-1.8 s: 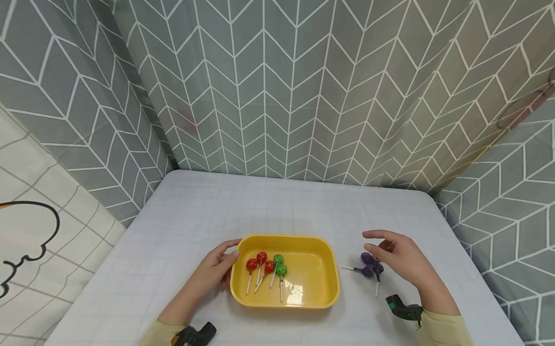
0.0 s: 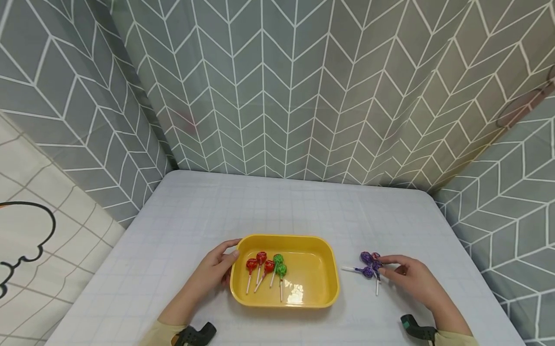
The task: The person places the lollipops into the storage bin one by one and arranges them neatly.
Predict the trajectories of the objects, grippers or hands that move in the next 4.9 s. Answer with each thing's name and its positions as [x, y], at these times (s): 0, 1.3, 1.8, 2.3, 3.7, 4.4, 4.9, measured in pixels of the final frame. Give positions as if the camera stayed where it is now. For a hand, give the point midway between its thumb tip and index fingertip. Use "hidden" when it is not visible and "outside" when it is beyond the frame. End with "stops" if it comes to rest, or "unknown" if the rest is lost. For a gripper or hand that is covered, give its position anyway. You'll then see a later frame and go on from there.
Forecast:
purple lollipop: [377, 274] [376, 274] [379, 275] [381, 272] [381, 264] [376, 258] [368, 255]
right hand: [380, 267] [375, 268] [377, 267] [381, 264] [381, 257] [376, 252] [368, 250]

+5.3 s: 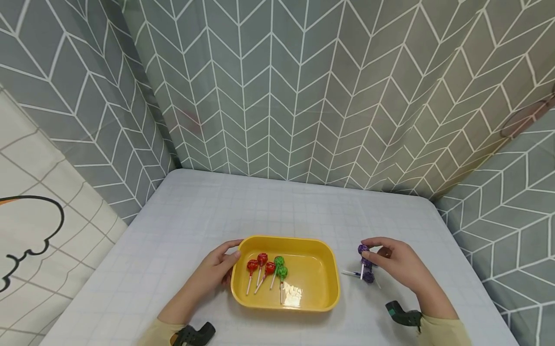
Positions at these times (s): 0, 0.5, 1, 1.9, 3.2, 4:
purple lollipop: [363, 258] [355, 254] [350, 251] [338, 249] [316, 248] [303, 250]
right hand: [362, 253] [354, 250] [348, 246] [337, 245] [313, 244] [300, 246]

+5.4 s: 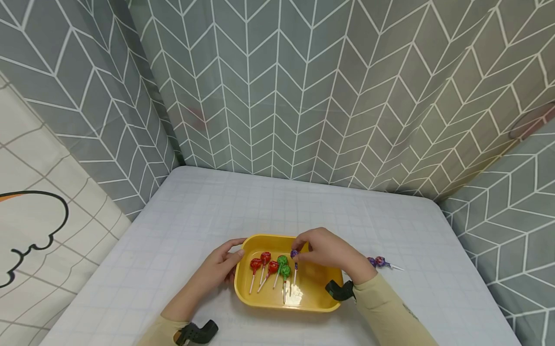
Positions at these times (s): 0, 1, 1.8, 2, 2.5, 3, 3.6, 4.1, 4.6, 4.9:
right hand: [291, 260] [292, 268] [291, 268] [290, 268] [291, 267] [295, 254] [305, 249] [313, 248] [325, 247] [331, 248]

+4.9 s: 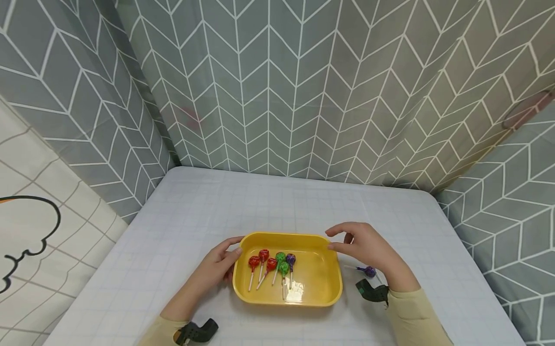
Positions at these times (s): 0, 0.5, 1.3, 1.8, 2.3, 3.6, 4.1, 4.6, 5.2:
purple lollipop: [363, 270] [363, 270] [363, 270] [363, 270] [368, 270] [371, 278] [371, 278] [370, 282] [368, 286]
right hand: [328, 244] [338, 246] [364, 253] [372, 263] [370, 271] [369, 274] [366, 276] [361, 279] [360, 280]

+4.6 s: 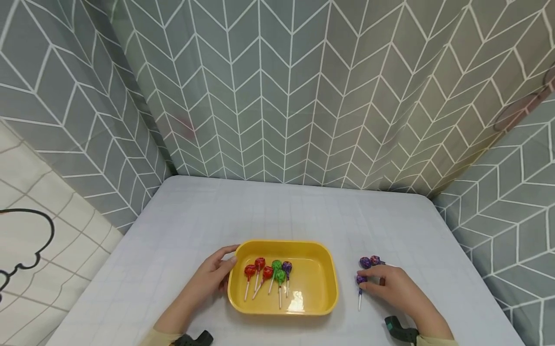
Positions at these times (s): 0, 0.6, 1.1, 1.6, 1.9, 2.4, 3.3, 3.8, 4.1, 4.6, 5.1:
purple lollipop: [361, 286] [360, 288] [359, 288] [358, 289] [360, 283] [360, 277] [358, 265] [350, 259] [343, 258] [331, 258] [318, 261]
right hand: [359, 284] [357, 285] [356, 284] [356, 283] [359, 278] [360, 271] [356, 259] [350, 254] [342, 252] [328, 253] [316, 256]

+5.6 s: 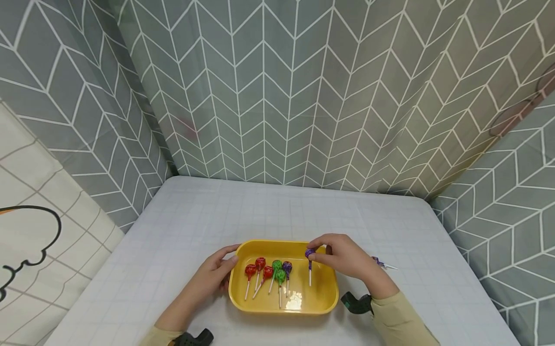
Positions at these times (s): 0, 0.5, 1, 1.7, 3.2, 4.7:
purple lollipop: [310, 261] [306, 259] [300, 259] [298, 264] [299, 271] [298, 273]
right hand: [307, 257] [303, 255] [296, 255] [293, 260] [294, 268] [293, 270]

